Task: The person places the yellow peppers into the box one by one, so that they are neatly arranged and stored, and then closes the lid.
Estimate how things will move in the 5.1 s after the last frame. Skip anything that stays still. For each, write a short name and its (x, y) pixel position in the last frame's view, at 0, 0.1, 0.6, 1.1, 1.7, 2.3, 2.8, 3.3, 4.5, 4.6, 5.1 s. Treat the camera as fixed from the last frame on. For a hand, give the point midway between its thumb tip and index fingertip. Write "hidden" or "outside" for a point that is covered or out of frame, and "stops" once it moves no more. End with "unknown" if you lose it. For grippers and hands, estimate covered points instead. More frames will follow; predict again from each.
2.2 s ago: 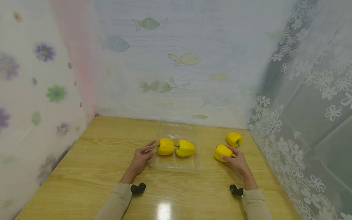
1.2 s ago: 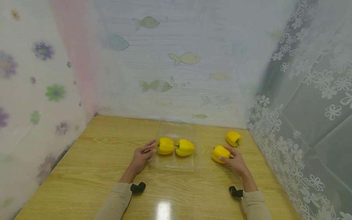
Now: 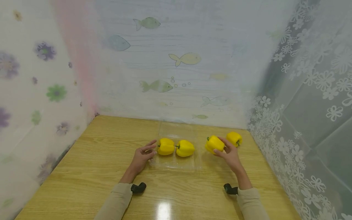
yellow bell pepper: (215, 145) (213, 145) (205, 144) (196, 146) (182, 151) (171, 152) (168, 155) stops
right hand: (214, 144) (212, 143) (205, 143) (195, 145) (181, 150) (170, 150) (167, 151) (166, 152) (166, 154) stops

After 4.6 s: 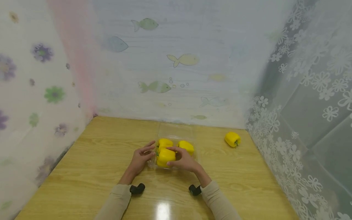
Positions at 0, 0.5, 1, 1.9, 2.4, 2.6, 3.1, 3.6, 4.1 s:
right hand: (165, 156) (165, 156) (163, 155) (164, 155) (165, 156) (164, 156) (165, 156) (166, 157) (178, 150)

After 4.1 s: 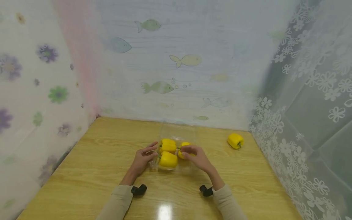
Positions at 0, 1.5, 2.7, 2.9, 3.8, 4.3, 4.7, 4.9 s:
yellow bell pepper: (235, 141) (234, 140) (230, 143) (228, 144) (225, 142) (218, 140) (206, 141) (203, 143)
right hand: (180, 151) (234, 138) (230, 141) (229, 141) (226, 140) (218, 139) (207, 139) (204, 141)

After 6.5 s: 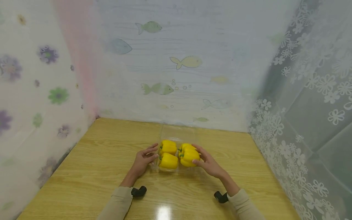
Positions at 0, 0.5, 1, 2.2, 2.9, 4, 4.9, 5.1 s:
yellow bell pepper: (190, 157) (189, 158) (189, 160) (187, 163) stops
right hand: (190, 152) (188, 154) (187, 155) (184, 159) (184, 161) (186, 159) (195, 152) (199, 148)

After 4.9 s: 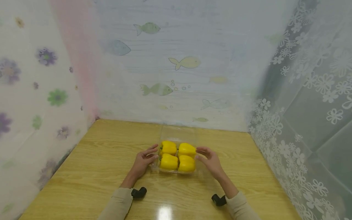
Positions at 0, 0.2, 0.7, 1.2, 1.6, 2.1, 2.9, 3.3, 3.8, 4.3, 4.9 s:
clear plastic box with hinged lid: (178, 152) (178, 152) (178, 152) (178, 152) (178, 151) (178, 150) (178, 146) stops
right hand: (195, 152) (199, 148) (203, 143) (197, 140) (195, 138) (196, 136) (197, 130) stops

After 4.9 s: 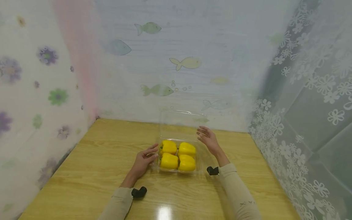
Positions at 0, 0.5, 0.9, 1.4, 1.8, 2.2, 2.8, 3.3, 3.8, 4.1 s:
clear plastic box with hinged lid: (179, 145) (180, 147) (179, 148) (179, 150) (179, 152) (178, 155) stops
right hand: (198, 130) (199, 132) (199, 133) (200, 132) (201, 137) (201, 145) (200, 151) (201, 157) (201, 160) (200, 162)

